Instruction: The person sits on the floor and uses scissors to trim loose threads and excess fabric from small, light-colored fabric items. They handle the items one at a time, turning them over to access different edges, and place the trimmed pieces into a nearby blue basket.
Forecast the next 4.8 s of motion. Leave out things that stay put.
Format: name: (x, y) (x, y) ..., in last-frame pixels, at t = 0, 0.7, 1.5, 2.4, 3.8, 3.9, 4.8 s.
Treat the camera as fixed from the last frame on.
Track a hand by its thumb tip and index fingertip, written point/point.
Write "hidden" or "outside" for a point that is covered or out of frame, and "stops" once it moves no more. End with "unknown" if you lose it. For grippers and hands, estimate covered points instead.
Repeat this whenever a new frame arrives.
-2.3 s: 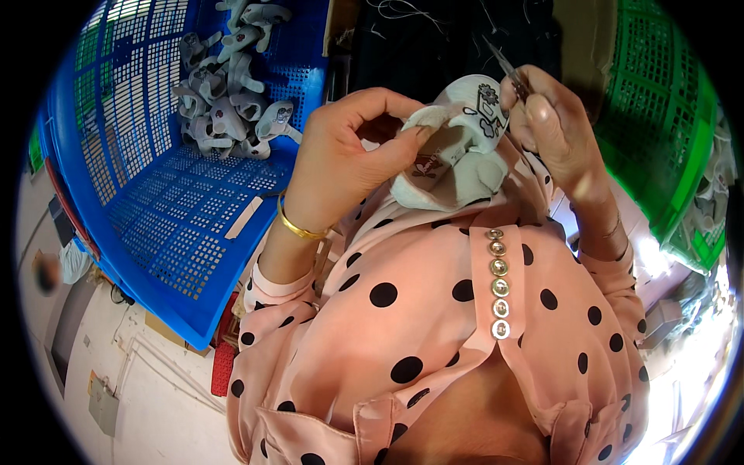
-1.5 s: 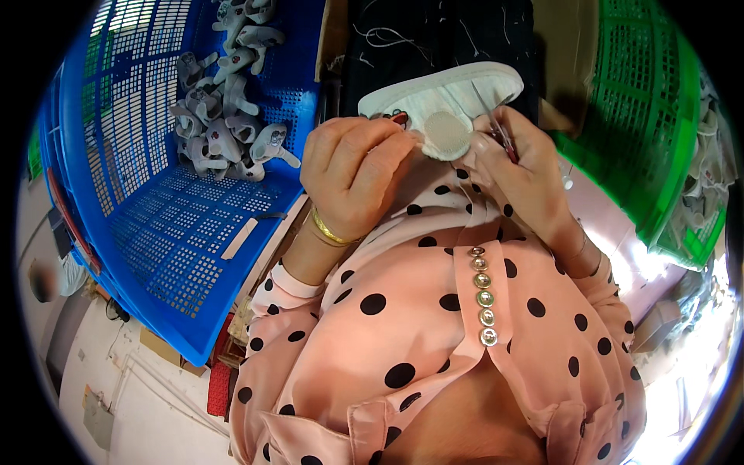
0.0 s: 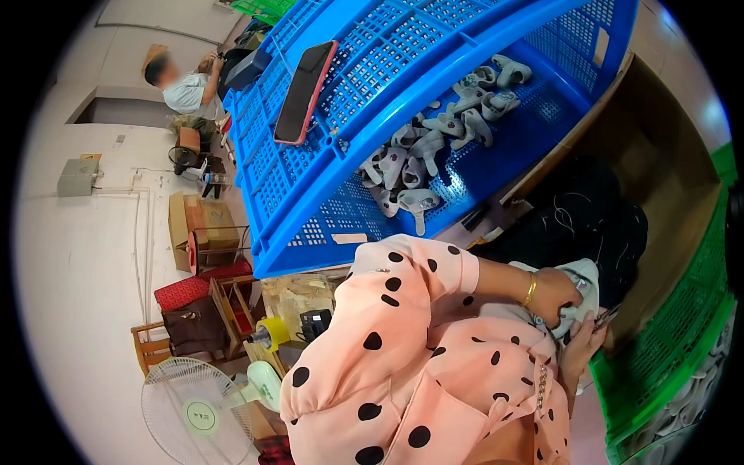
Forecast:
metal thread snips: (604, 319) (608, 330) (599, 338) (586, 329) (661, 379) (671, 383) hidden
light grey fabric shoe upper: (574, 296) (583, 290) (583, 302) (585, 309) (637, 332) (651, 326) hidden
light grey fabric shoe upper: (417, 202) (417, 202) (417, 202) (417, 202) (422, 201) (413, 200) (468, 202)
left hand: (553, 323)/(564, 310) (555, 325)/(571, 324) (545, 338)/(564, 337) (549, 346)/(563, 342) (421, 214)/(416, 207) (420, 216)/(416, 207) (467, 210)/(465, 197)
right hand: (592, 315)/(591, 312) (596, 320)/(591, 322) (591, 340)/(607, 352) (591, 352)/(596, 347) (629, 382)/(648, 357) (634, 374)/(654, 354) unknown

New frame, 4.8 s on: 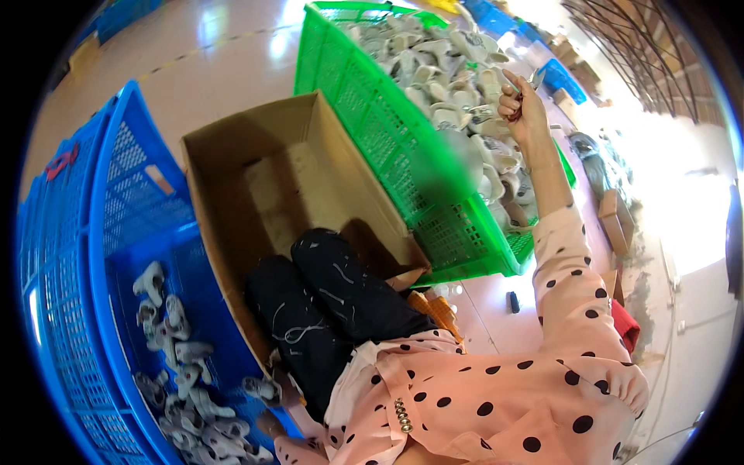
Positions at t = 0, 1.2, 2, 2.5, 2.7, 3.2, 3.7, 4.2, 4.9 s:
metal thread snips: (531, 86) (375, 266) (406, 267) (378, 289) (366, 299) (390, 304) (388, 297) (383, 305) (382, 309)
light grey fabric shoe upper: (263, 389) (271, 405) (331, 411) (358, 347) (363, 345) (381, 339) (373, 327) (362, 330) (361, 332)
left hand: (270, 391)/(257, 389) (263, 409)/(259, 406) (356, 397)/(345, 385) outside/(358, 460) (352, 373)/(320, 349) (367, 335)/(363, 325) (371, 335)/(357, 327) (352, 335)/(346, 335) (356, 341)/(349, 338)
right hand: (514, 82)/(500, 82) (359, 279)/(354, 290) (406, 284)/(399, 279) (369, 294)/(381, 309) (365, 312)/(382, 328) (380, 319)/(387, 333) (379, 309)/(379, 323) (370, 318)/(369, 329) (370, 323)/(367, 332)

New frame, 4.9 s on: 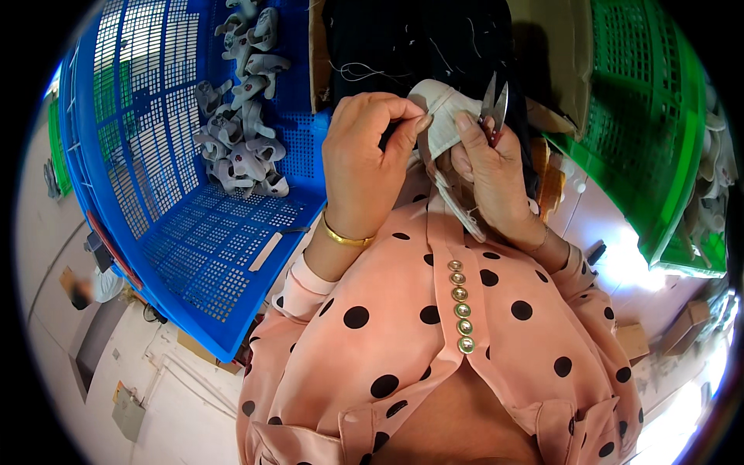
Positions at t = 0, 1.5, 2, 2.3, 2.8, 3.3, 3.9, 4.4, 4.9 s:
metal thread snips: (493, 113) (489, 130) (476, 113) (477, 112) (505, 115) (492, 112) (487, 98) (502, 95) (500, 97)
light grey fabric shoe upper: (444, 121) (459, 139) (461, 138) (465, 139) (471, 132) (472, 135) (469, 142) (464, 141) (471, 141)
left hand: (422, 125)/(413, 114) (460, 165)/(464, 93) (463, 158)/(457, 88) (462, 135)/(449, 106) (446, 106)/(449, 95) (452, 111)/(453, 102) (427, 99)/(432, 95) (358, 91)/(349, 63) (453, 124)/(445, 111)
right hand: (460, 116)/(449, 125) (486, 151)/(523, 145) (475, 126)/(479, 134) (474, 132)/(489, 126) (496, 130)/(533, 133) (488, 132)/(525, 133) (465, 122)/(472, 78) (483, 117)/(500, 96) (478, 119)/(496, 97)

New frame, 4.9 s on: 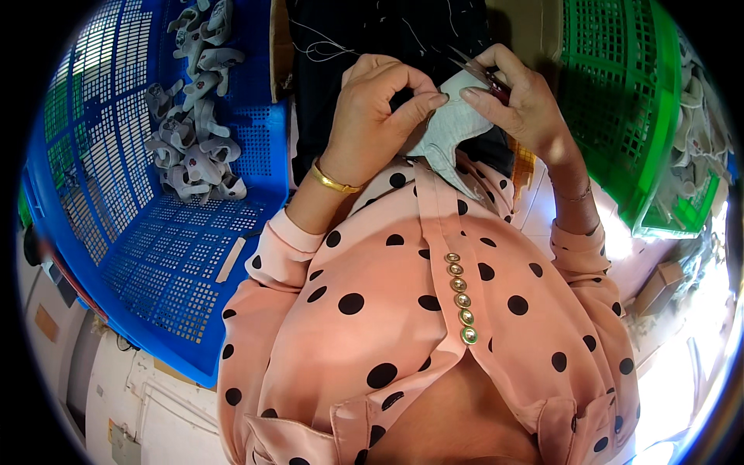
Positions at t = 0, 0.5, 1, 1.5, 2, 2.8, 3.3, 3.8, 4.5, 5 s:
metal thread snips: (482, 74) (479, 75) (481, 77) (484, 78) (473, 91) (466, 91) (472, 92) (474, 95) (467, 109) (468, 65)
light grey fabric shoe upper: (453, 120) (446, 121) (442, 122) (444, 122) (437, 127) (440, 129) (429, 130) (440, 130) (440, 138) (446, 116)
left hand: (434, 102)/(426, 89) (433, 105)/(426, 87) (329, 52)/(343, 55) (421, 104)/(420, 103) (404, 93)/(402, 75) (423, 110)/(416, 114) (396, 112)/(398, 111) (430, 103)/(404, 120) (439, 88)/(422, 121) (401, 152)/(448, 138)
right hand: (461, 97)/(477, 75) (461, 99)/(477, 75) (460, 97)/(477, 77) (460, 99)/(473, 74) (452, 106)/(464, 86) (449, 109)/(461, 87) (453, 108)/(466, 89) (454, 110)/(468, 88) (464, 120)/(504, 105) (468, 80)/(484, 90)

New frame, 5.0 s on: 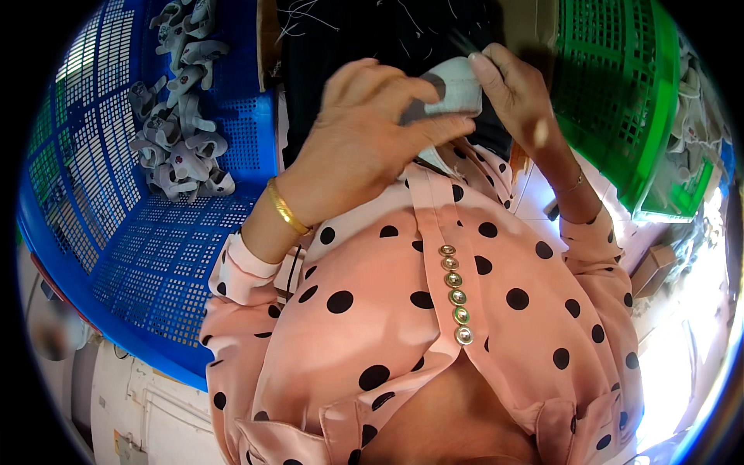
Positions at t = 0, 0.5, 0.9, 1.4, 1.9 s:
metal thread snips: (467, 46) (554, 72) (479, 47) (470, 30) (459, 73)
light grey fabric shoe upper: (446, 99) (449, 93) (439, 122) (418, 110) (427, 106)
left hand: (400, 136)/(450, 121) (437, 108)/(433, 88) (434, 95)/(429, 89) (361, 62)/(346, 46) (406, 82)/(417, 78)
right hand: (469, 62)/(483, 72) (504, 78)/(501, 65) (449, 70)/(444, 84) (448, 46)/(448, 64) (451, 90)/(495, 83)

